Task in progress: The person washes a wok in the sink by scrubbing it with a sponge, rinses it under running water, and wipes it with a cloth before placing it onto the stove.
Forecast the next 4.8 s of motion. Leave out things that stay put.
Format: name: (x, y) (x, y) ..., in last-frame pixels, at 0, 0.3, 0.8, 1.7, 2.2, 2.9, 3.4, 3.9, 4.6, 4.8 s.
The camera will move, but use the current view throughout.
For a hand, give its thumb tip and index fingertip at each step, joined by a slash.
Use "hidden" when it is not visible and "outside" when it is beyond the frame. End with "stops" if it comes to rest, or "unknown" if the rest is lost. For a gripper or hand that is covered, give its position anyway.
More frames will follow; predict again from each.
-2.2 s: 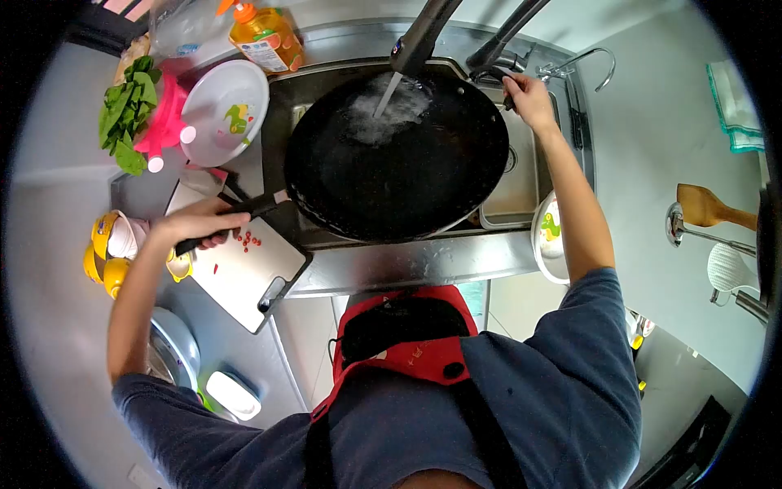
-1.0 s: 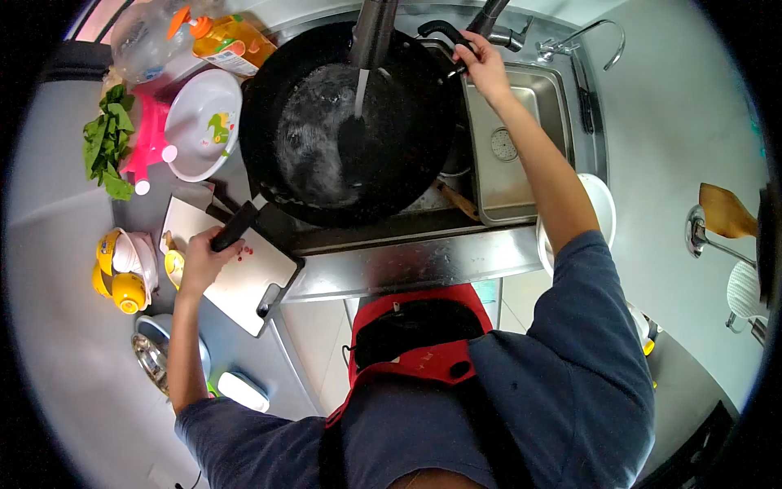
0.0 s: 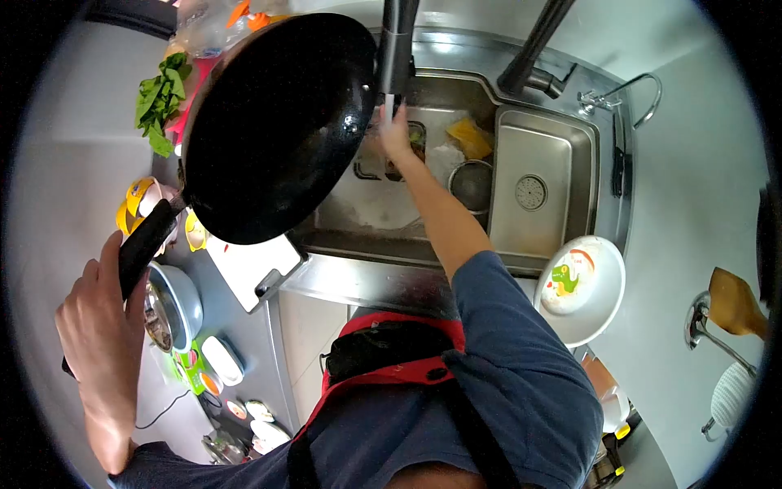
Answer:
black wok with long handle: (279, 127) (319, 158) (395, 156) (401, 138) (357, 92) (295, 109) (383, 155) (390, 150) (373, 149) (366, 149)
left hand: (130, 276)/(111, 239) (181, 273)/(172, 261) (320, 277)/(313, 269) (303, 240)/(296, 227) (256, 203)/(244, 192) (166, 259)/(151, 236) (319, 285)/(308, 275) (351, 281)/(341, 270) (346, 258)/(351, 282) (341, 256)/(346, 280)
right hand: (378, 113)/(394, 105) (429, 93)/(436, 83) (483, 46)/(480, 25) (511, 33)/(508, 13) (538, 47)/(540, 25) (421, 91)/(430, 73) (443, 63)/(441, 49) (418, 191)/(418, 164) (360, 183)/(342, 157) (378, 213)/(349, 199)

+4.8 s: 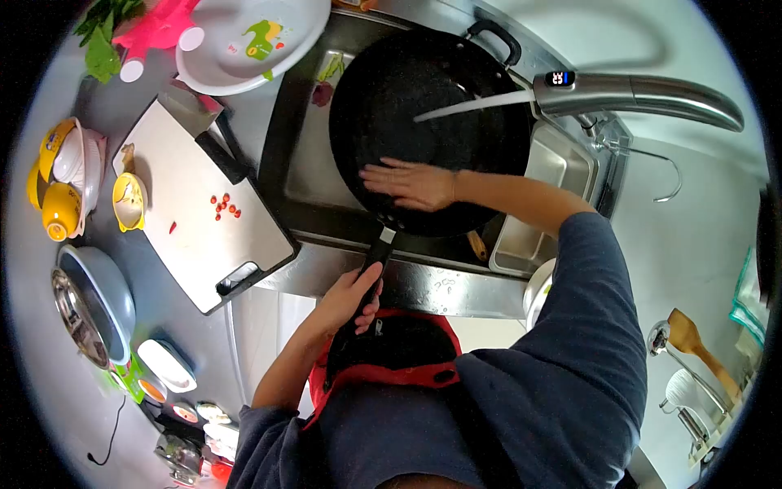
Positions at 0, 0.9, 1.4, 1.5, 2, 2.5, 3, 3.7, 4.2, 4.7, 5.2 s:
black wok with long handle: (429, 132) (436, 134) (436, 136) (436, 137) (438, 136) (429, 142) (392, 127) (450, 190) (458, 176) (452, 175) (487, 165)
left hand: (378, 263)/(377, 290) (389, 265)/(390, 293) (386, 266)/(383, 292) (385, 268)/(384, 292) (398, 298)/(385, 294) (384, 346)/(376, 332) (344, 379)/(323, 366) (357, 416)/(341, 409) (356, 324)/(342, 321) (293, 331)/(275, 332) (319, 283)/(299, 274)
right hand: (396, 200)/(365, 179) (413, 83)/(434, 46) (435, 234)/(410, 215) (478, 206)/(466, 180) (369, 166)/(355, 131) (461, 132)/(460, 114) (443, 57)/(437, 73) (532, 57)/(518, 56) (579, 92)/(572, 83) (550, 87)/(540, 95) (597, 124)/(587, 131)

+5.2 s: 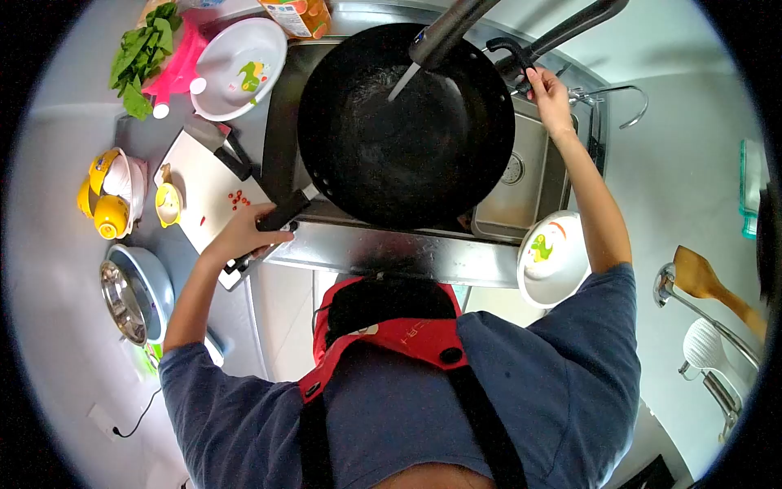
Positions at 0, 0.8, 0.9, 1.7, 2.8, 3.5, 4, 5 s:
black wok with long handle: (406, 126) (429, 121) (418, 107) (399, 101) (348, 143) (361, 137) (387, 120) (373, 118)
left hand: (290, 234)/(278, 231) (310, 225)/(304, 224) (301, 214)/(292, 211) (266, 216)/(257, 201) (134, 191)/(159, 98) (196, 232)/(191, 192) (342, 249)/(327, 225) (351, 240)/(348, 238)
right hand: (527, 69)/(525, 80) (560, 54)/(555, 52) (561, 59)/(555, 54) (525, 62)/(525, 56) (318, 159)/(320, 148) (376, 121)/(380, 116) (422, 104)/(420, 103) (400, 134)/(398, 130)

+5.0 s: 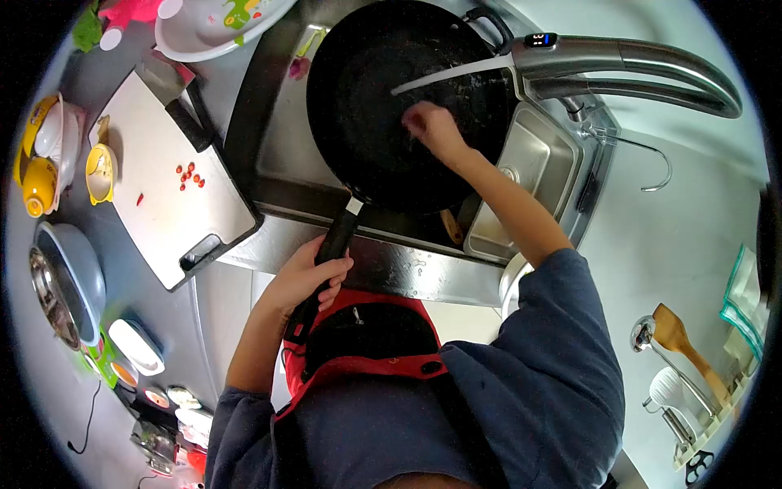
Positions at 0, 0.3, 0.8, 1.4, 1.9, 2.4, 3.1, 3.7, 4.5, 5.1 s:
black wok with long handle: (409, 105) (407, 106) (410, 101) (439, 126) (390, 114) (415, 121) (375, 191) (346, 329) outside outside
white cloth: hidden hidden hidden hidden hidden hidden hidden (467, 459) (457, 454) outside
left hand: (353, 262)/(345, 257) (348, 262)/(341, 256) (350, 260)/(340, 253) (366, 293)/(357, 276) (341, 330)/(327, 316) (349, 415)/(331, 406) (308, 442)/(272, 427) (235, 407)/(222, 392) outside outside
right hand: (409, 124)/(408, 119) (445, 105)/(442, 93) (332, 130)/(330, 85) (594, 102)/(592, 105) (582, 112)/(582, 107) (368, 92)/(355, 91) (394, 161)/(367, 146) (391, 236)/(393, 204) (454, 431)/(463, 432) outside

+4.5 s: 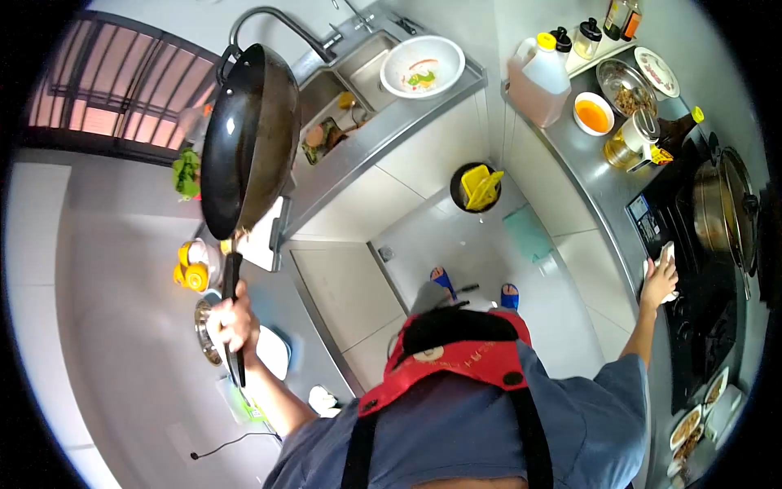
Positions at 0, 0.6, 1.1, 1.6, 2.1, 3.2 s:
black wok with long handle: (249, 141) (436, 435) outside hidden hidden hidden
white cloth: (662, 269) (705, 352) hidden hidden hidden hidden
left hand: (222, 303)/(231, 294) outside outside outside outside (710, 399)/(700, 400)
right hand: (657, 262)/(667, 252) (673, 316)/(673, 263) unknown

